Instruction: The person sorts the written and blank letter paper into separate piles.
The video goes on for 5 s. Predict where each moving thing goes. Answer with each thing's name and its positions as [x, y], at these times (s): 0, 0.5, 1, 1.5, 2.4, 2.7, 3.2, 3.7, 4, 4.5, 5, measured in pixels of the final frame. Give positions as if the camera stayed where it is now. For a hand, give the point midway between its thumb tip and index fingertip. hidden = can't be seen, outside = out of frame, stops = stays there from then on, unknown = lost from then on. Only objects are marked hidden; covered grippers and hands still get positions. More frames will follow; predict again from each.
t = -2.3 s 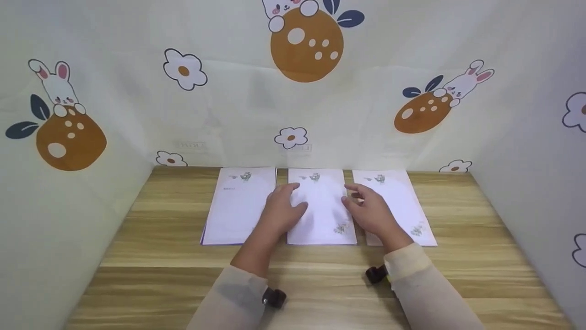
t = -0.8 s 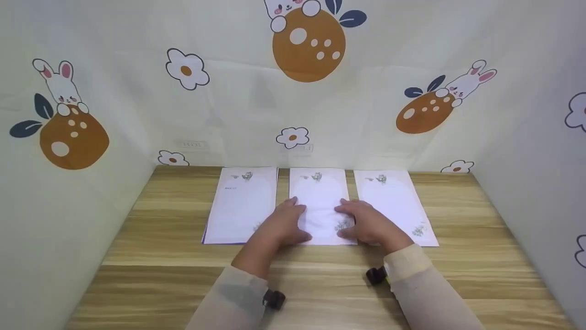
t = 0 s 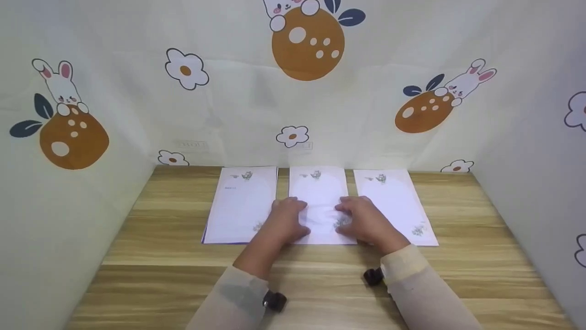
blank white floral letter paper: [320, 204] [323, 200] [346, 195] [393, 203] [398, 204] stops
left hand: [304, 218] [295, 202] [318, 199] [364, 209] [375, 216] [367, 208] [329, 194] [293, 192] [294, 196] [303, 215] [304, 224]
right hand: [333, 221] [344, 202] [370, 199] [411, 201] [417, 205] [407, 202] [374, 194] [346, 186] [343, 193] [334, 216] [333, 225]

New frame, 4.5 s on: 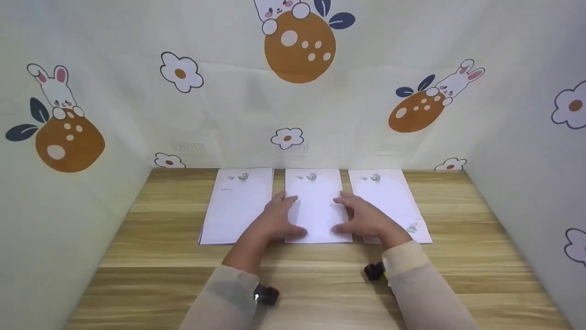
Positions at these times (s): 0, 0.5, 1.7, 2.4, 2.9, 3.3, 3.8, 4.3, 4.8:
blank white floral letter paper: [317, 204] [316, 204] [317, 199] [318, 203] [341, 199] [371, 197] [386, 200] stops
left hand: [299, 215] [300, 224] [298, 206] [290, 203] [315, 198] [344, 203] [360, 207] [364, 213] [363, 208]
right hand: [330, 216] [329, 225] [334, 203] [340, 203] [366, 196] [397, 198] [414, 200] [415, 202] [405, 197]

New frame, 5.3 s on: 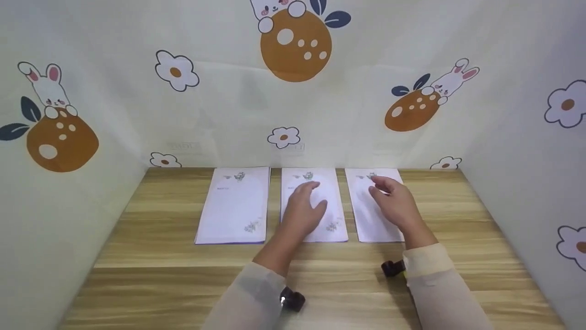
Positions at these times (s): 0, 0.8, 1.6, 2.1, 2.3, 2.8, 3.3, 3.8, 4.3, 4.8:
written white floral letter paper: [313, 203] [313, 203] [312, 204] [312, 202] [313, 202] [312, 201] [313, 198] [291, 195] [248, 198] [237, 202]
left hand: [319, 193] [285, 195] [301, 224] [299, 221] [294, 219] [289, 213] [280, 198] [257, 194] [213, 200] [200, 204]
right hand: [368, 186] [332, 191] [321, 227] [323, 219] [324, 218] [327, 213] [335, 201] [312, 197] [271, 206] [258, 210]

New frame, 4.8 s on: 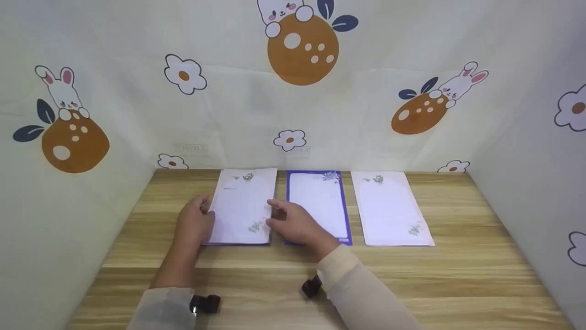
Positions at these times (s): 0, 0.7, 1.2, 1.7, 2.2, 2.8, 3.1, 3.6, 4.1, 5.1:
blue-bordered letter paper: [318, 205] [318, 205] [318, 205] [318, 205] [316, 212] [319, 210] [316, 208] [311, 215] [317, 210] [394, 206]
left hand: [206, 206] [237, 194] [285, 192] [293, 205] [301, 228] [301, 221] [300, 220] [291, 209] [291, 202] [356, 208]
right hand: [263, 212] [287, 206] [336, 200] [338, 210] [334, 230] [333, 222] [331, 222] [335, 215] [344, 205] [416, 207]

